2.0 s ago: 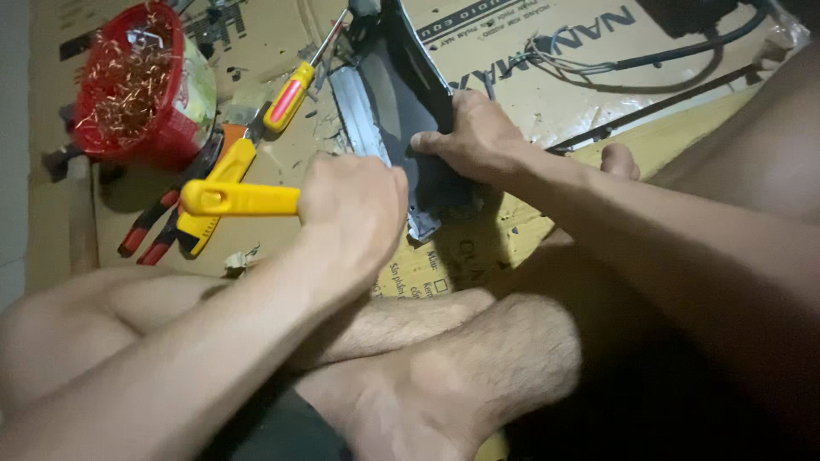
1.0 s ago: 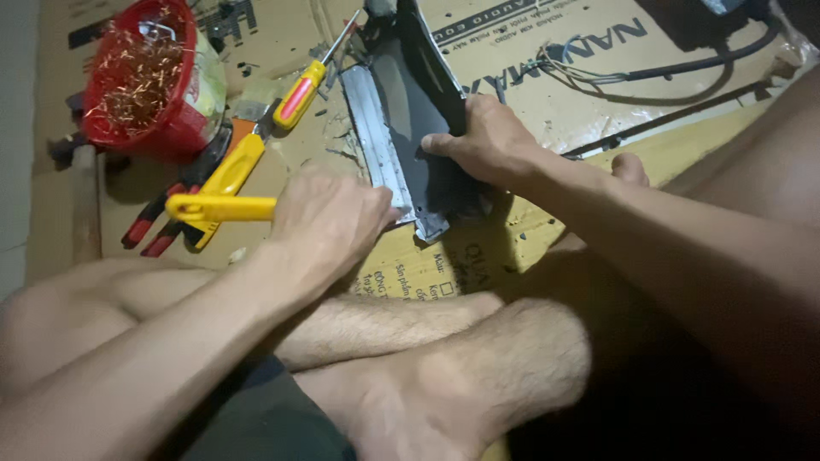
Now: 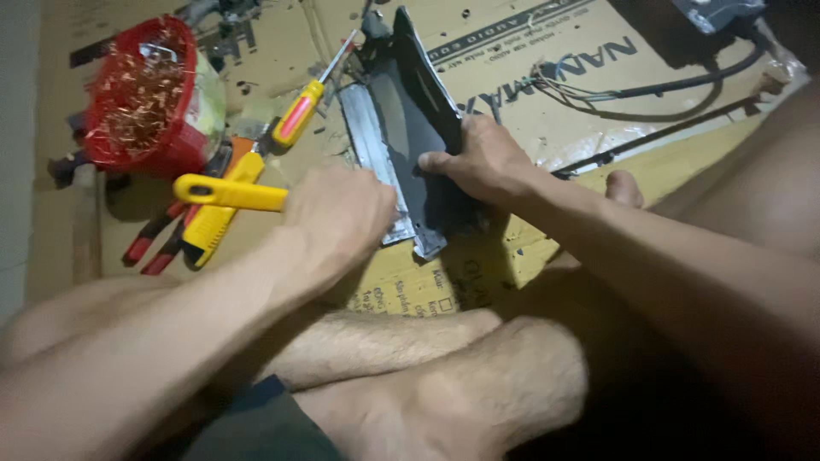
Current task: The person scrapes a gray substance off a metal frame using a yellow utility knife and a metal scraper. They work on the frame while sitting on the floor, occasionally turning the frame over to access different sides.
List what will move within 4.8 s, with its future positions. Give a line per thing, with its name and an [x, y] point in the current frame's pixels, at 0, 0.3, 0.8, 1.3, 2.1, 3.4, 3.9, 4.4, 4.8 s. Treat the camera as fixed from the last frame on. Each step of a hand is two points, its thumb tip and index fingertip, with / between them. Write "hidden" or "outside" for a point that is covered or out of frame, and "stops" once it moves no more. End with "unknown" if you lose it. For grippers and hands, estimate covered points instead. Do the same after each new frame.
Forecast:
yellow-handled scraper knife: [282, 200] [287, 182] [198, 224] [241, 255] stops
yellow utility knife: [228, 199] [228, 199] [228, 199] [228, 199] [237, 203] [226, 221] stops
orange-handled paintbrush: [241, 145] [241, 145] [241, 145] [241, 145] [245, 144] [334, 120] [350, 185] [356, 176] [352, 148]
left hand: [369, 212]/[364, 226] [376, 201]/[373, 212] [311, 184]/[291, 199] [255, 177]/[228, 155] [272, 186]/[255, 170] [324, 142]/[315, 152] [354, 196]/[325, 200] [338, 172]/[338, 189] [328, 138]/[319, 155]

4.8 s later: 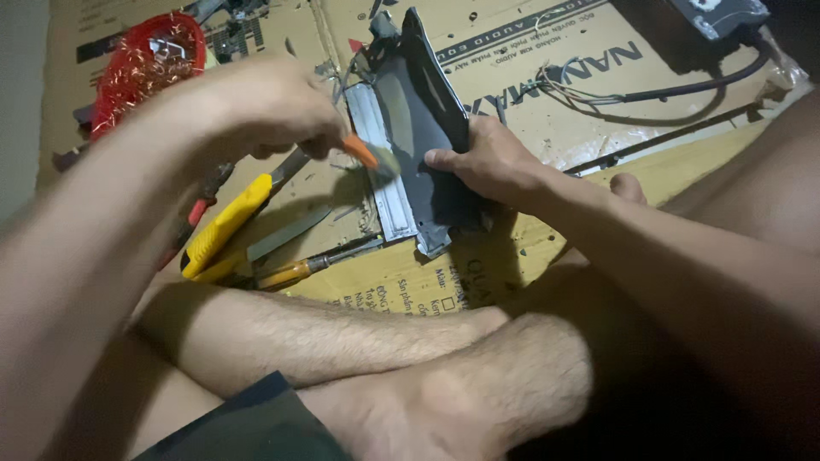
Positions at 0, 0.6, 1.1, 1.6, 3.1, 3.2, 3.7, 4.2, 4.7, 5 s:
yellow-handled scraper knife: [247, 254] [247, 254] [257, 205] [292, 187] [362, 244] [374, 249] [381, 250] [378, 248] [371, 244] [380, 240]
orange-handled paintbrush: [357, 150] [280, 116] stops
left hand: [333, 139]/[324, 156] [293, 166]/[288, 167] [294, 171]/[298, 178] [353, 170]/[355, 172] [378, 205]/[379, 210] [384, 203]/[387, 206] [390, 196]/[391, 201] [380, 189]/[385, 197] [379, 196]/[384, 204] [385, 190]/[386, 193]

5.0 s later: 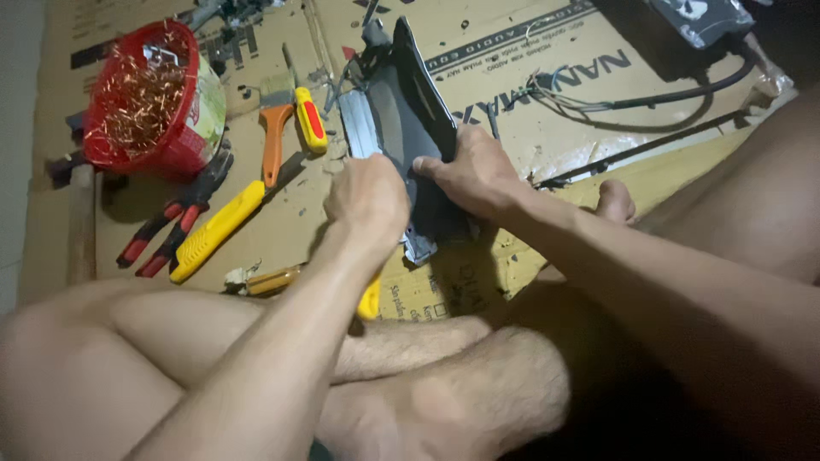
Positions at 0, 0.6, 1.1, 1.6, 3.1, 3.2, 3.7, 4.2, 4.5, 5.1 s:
gray metal frame: [402, 140] [403, 138] [403, 140] [420, 129] [412, 128] [413, 127] [416, 125] [416, 121] [415, 123] [422, 124]
yellow-handled scraper knife: [375, 245] [365, 243] [254, 203] hidden [309, 233] [314, 239] [348, 245] [376, 250] [378, 248] [370, 249]
left hand: [382, 194]/[383, 197] [379, 197]/[383, 201] [341, 192]/[331, 198] [383, 223]/[379, 233] [371, 205]/[376, 216] [370, 205]/[380, 204] [384, 170]/[378, 171] [393, 196]/[389, 203] [394, 184]/[389, 185] [406, 222]/[395, 207]
right hand: [422, 163]/[439, 158] [420, 161]/[434, 159] [422, 159]/[436, 156] [440, 154]/[456, 142] [427, 145]/[446, 140] [429, 144]/[449, 134] [436, 148]/[450, 133] [435, 149]/[451, 135] [439, 146]/[449, 134] [433, 155]/[451, 140]

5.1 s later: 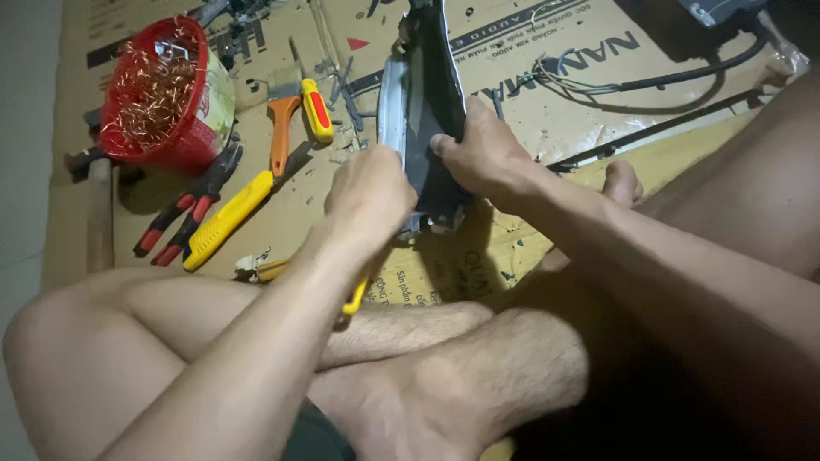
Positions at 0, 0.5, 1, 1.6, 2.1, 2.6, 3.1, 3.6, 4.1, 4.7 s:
gray metal frame: [424, 111] [424, 114] [426, 115] [426, 115] [426, 112] [430, 112] [428, 115] [427, 117] [426, 111] [445, 123]
yellow-handled scraper knife: [374, 237] [388, 205] [396, 173] [406, 170] [411, 170] [420, 163] [413, 160] [391, 158] [404, 172] [295, 130]
left hand: [409, 210]/[399, 195] [394, 165]/[390, 160] [405, 136]/[409, 141] [403, 141]/[399, 109] [413, 129]/[406, 108] [416, 127]/[413, 119] [411, 129]/[406, 113] [392, 120]/[399, 119] [406, 123]/[399, 110] [330, 112]/[325, 134]
right hand: [436, 142]/[453, 128] [438, 140]/[452, 127] [437, 134]/[448, 125] [439, 133]/[446, 123] [439, 133]/[450, 124] [441, 139]/[449, 126] [438, 137]/[456, 124] [441, 134]/[454, 123] [442, 131]/[454, 122] [458, 119]/[479, 100]

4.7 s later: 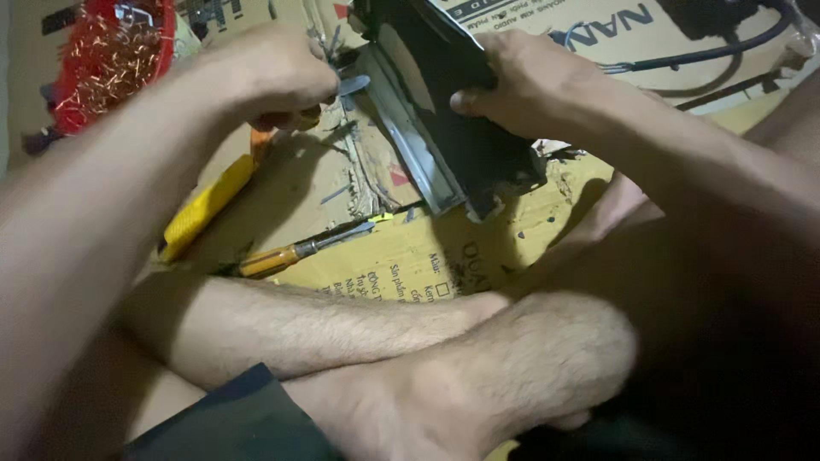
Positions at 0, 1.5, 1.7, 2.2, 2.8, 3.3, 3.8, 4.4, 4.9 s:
gray metal frame: [442, 102] [463, 70] [440, 50] [469, 37] [403, 105] [415, 100] [438, 86] [416, 86] [432, 67]
yellow-handled scraper knife: [275, 109] [217, 170] [228, 142] [192, 136] [219, 163] [236, 181] [274, 204] stops
yellow utility knife: [211, 202] [211, 202] [211, 202] [211, 202] [211, 202] [211, 202] [216, 203] [186, 131] [309, 206]
left hand: [315, 89]/[310, 113] [307, 120]/[307, 161] [279, 97]/[291, 126] [252, 85]/[275, 118] [353, 162]/[368, 173] [245, 132]/[268, 150] [261, 190]/[252, 174] [261, 101]/[255, 78] [367, 124]/[323, 132]
right hand: [456, 98]/[480, 76] [502, 59]/[519, 22] [410, 93]/[435, 86] [408, 76]/[422, 100] [443, 130]/[434, 140] [460, 110]/[458, 120] [469, 92]/[475, 97] [441, 134]/[439, 123] [443, 107]/[447, 131]

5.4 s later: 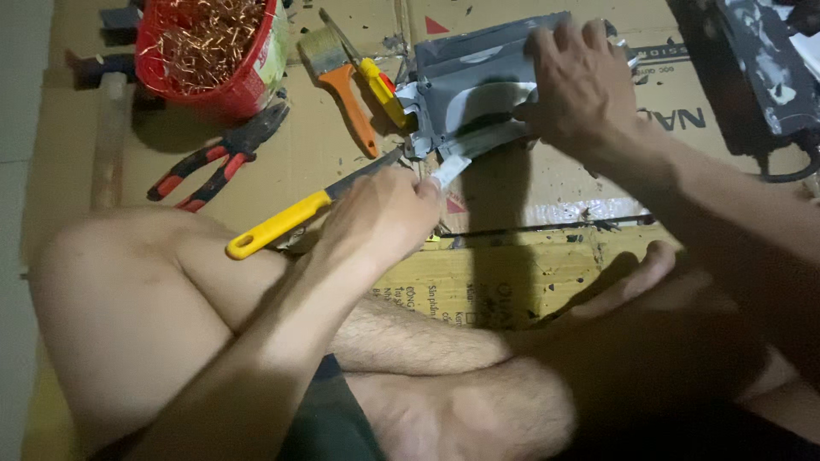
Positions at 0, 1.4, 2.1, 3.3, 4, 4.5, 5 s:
gray metal frame: [506, 90] [511, 179] [511, 170] [506, 175] stops
yellow utility knife: [378, 237] [424, 198] [401, 68] [418, 97] [382, 127] [393, 124] [380, 95]
left hand: [434, 180]/[423, 209] [445, 167]/[433, 172] [449, 105]/[409, 84] [455, 122]/[427, 123] [433, 137]/[415, 138] [432, 129]/[419, 133] [417, 104]/[404, 105]
right hand: [515, 120]/[534, 50] [525, 160]/[524, 154] [536, 155]/[530, 150] [536, 158]/[530, 143] [528, 162]/[526, 142] stops

